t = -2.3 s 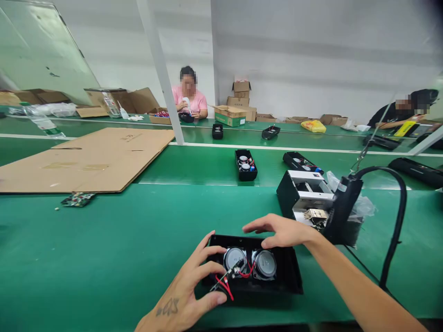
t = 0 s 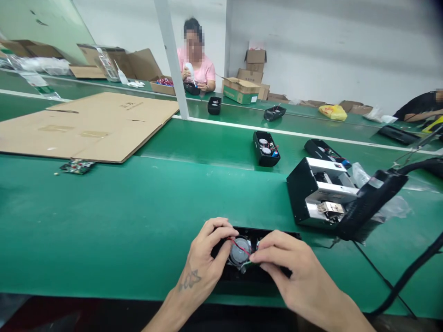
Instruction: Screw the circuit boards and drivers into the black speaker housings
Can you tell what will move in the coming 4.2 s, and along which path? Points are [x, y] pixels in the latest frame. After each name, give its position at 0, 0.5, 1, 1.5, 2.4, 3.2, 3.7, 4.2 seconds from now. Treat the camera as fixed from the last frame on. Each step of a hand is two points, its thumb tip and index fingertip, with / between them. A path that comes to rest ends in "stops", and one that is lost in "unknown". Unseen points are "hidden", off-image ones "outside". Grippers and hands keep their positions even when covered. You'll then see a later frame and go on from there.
black speaker housing with two drivers: [255, 255] [254, 250] [257, 253] [258, 253] [250, 237] [247, 237] [246, 237] [262, 246]
green circuit board with red wires: [249, 263] [252, 260] [245, 267] [245, 270] hidden hidden hidden [257, 254]
left hand: [227, 237]/[236, 236] [238, 281]/[236, 260] [236, 278]/[238, 266] [239, 279]/[239, 271] [247, 258]/[230, 239] [243, 259]/[231, 241] [246, 259]/[232, 244] [241, 274]/[236, 260]
right hand: [267, 260]/[251, 264] [278, 254]/[262, 260] [268, 275]/[254, 285] [272, 279]/[243, 274] [253, 250]/[246, 243] [252, 252]/[242, 239] [248, 248]/[241, 237] [279, 236]/[272, 224]

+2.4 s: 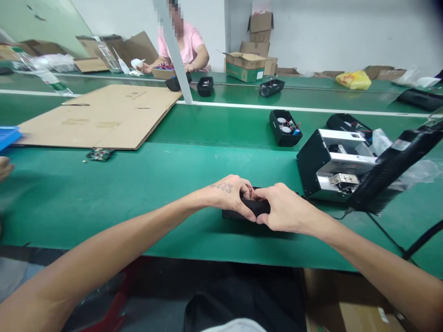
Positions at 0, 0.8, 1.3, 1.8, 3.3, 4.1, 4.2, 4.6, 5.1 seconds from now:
black speaker housing with two drivers: [258, 207] [256, 207] [254, 207] [271, 215] [265, 220] [264, 222] [264, 221] [265, 223] [265, 218]
black electric screwdriver: [388, 171] [388, 171] [388, 171] [388, 171] outside [423, 227] [415, 225] [404, 239] outside
green circuit board with red wires: hidden hidden hidden [266, 222] [267, 235] [266, 238] [265, 238] [265, 239] [268, 232]
left hand: [256, 223]/[239, 208] [252, 225]/[241, 211] [255, 225]/[242, 213] [251, 238]/[246, 227] [259, 243]/[247, 237] [258, 244]/[247, 238] [257, 243]/[247, 238] [257, 243]/[247, 238] [259, 240]/[250, 234]
right hand: [262, 218]/[254, 212] [260, 219]/[251, 209] [257, 216]/[250, 208] [286, 202]/[279, 191] [395, 177]/[415, 154] [331, 216]/[356, 189] [326, 216]/[350, 191] [308, 222]/[335, 200] [417, 136]/outside

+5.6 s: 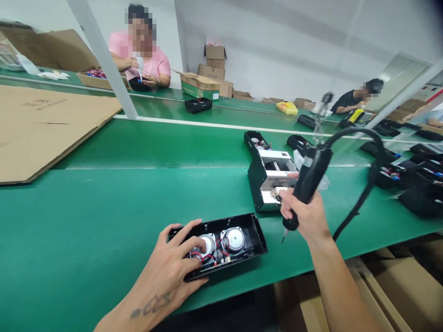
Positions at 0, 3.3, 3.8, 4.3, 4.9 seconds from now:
black speaker housing with two drivers: [218, 245] [207, 135] [198, 137] stops
black electric screwdriver: [307, 184] [295, 185] stops
left hand: [209, 273]/[199, 272] [213, 152]/[211, 147] [193, 227]/[206, 224] [208, 230]/[215, 214] [209, 231]/[213, 215]

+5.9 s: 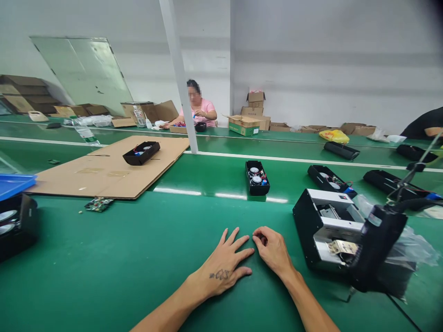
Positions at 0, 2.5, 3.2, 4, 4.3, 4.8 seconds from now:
left hand: [250, 273]/[256, 253] [287, 292]/[268, 307] [272, 274]/[252, 307] [275, 276]/[250, 299] [275, 276]/[245, 299] [274, 277]/[247, 296]

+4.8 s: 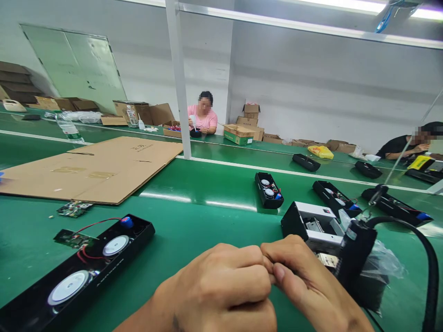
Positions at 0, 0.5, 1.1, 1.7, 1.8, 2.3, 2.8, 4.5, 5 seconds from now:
left hand: [258, 289]/[232, 307] [255, 289]/[231, 303] [254, 293]/[234, 310] [256, 289]/[233, 302] [255, 285]/[233, 302] [253, 282]/[231, 305] [257, 258]/[238, 291] [260, 263]/[244, 296] [244, 298]/[248, 307]
right hand: [272, 267]/[273, 289] [273, 269]/[267, 286] [275, 270]/[259, 273] [272, 268]/[257, 274] [271, 268]/[258, 276] [276, 266]/[257, 261] [272, 246]/[263, 248] [284, 235]/[278, 245] [284, 230]/[272, 216]

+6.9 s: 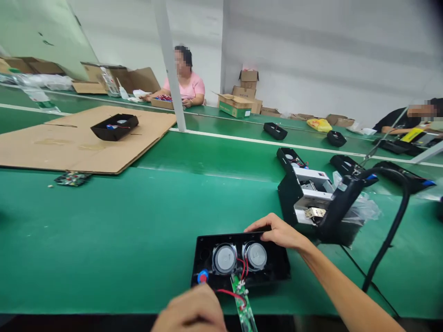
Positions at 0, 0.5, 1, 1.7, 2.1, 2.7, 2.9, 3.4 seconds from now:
black speaker housing with two drivers: [241, 260] [241, 260] [240, 263] [231, 265] [237, 255] [241, 256] [241, 256] [244, 248]
green circuit board with red wires: [243, 302] [247, 295] [244, 247] [233, 230] [238, 267] [230, 276] [230, 272] hidden

